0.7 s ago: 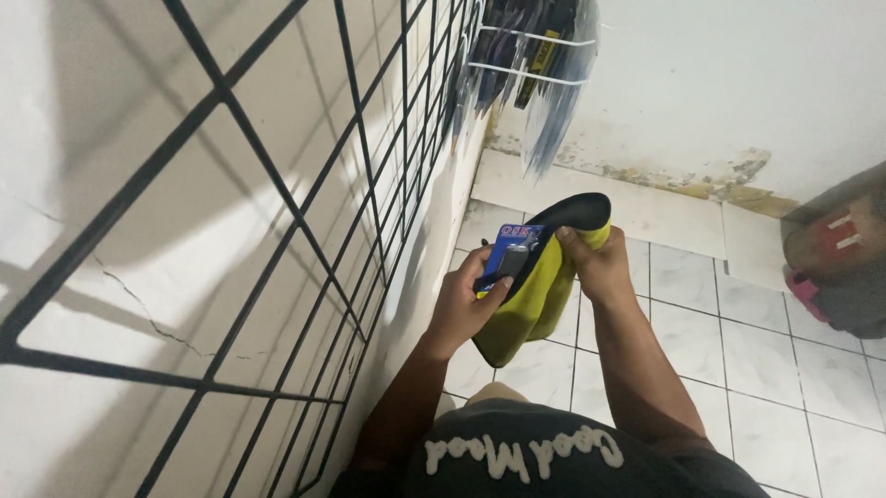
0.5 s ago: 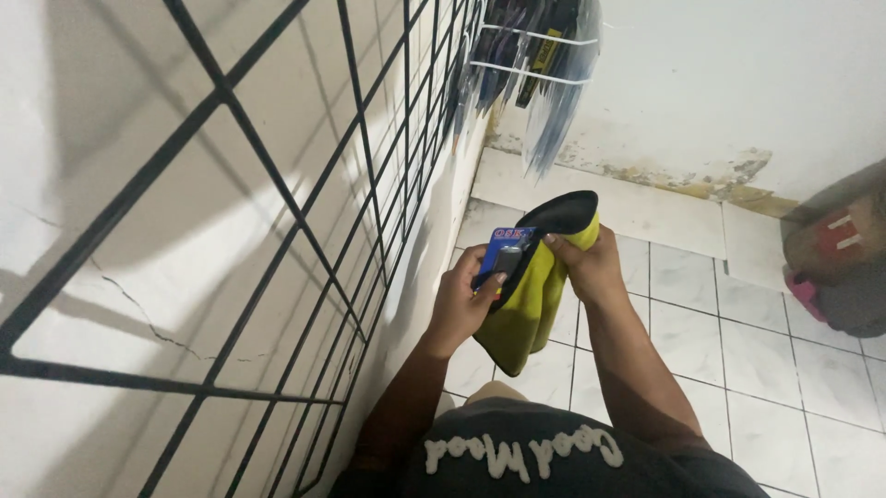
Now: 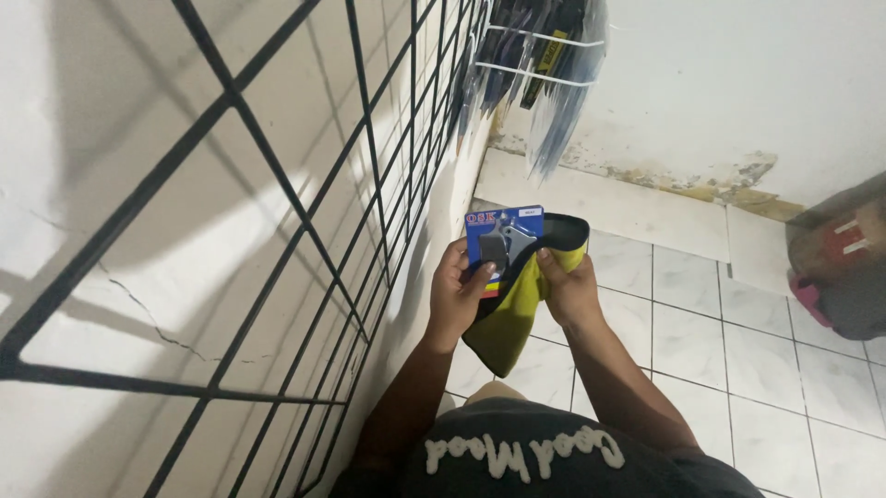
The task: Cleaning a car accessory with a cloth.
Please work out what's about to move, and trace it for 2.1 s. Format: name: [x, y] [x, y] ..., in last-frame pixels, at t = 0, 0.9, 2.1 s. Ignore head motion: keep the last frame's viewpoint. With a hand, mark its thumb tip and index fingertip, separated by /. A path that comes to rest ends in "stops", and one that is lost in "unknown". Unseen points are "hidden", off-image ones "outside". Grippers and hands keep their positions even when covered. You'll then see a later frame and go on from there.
blue packaged brake pad: [504, 246] [523, 267] [509, 257]
yellow and black cloth: [526, 293] [567, 287] [539, 291]
left hand: [490, 267]/[483, 240] [497, 266]/[507, 256] [504, 274]/[493, 250]
right hand: [535, 246]/[533, 247] [561, 253]/[571, 247] [537, 258]/[542, 255]

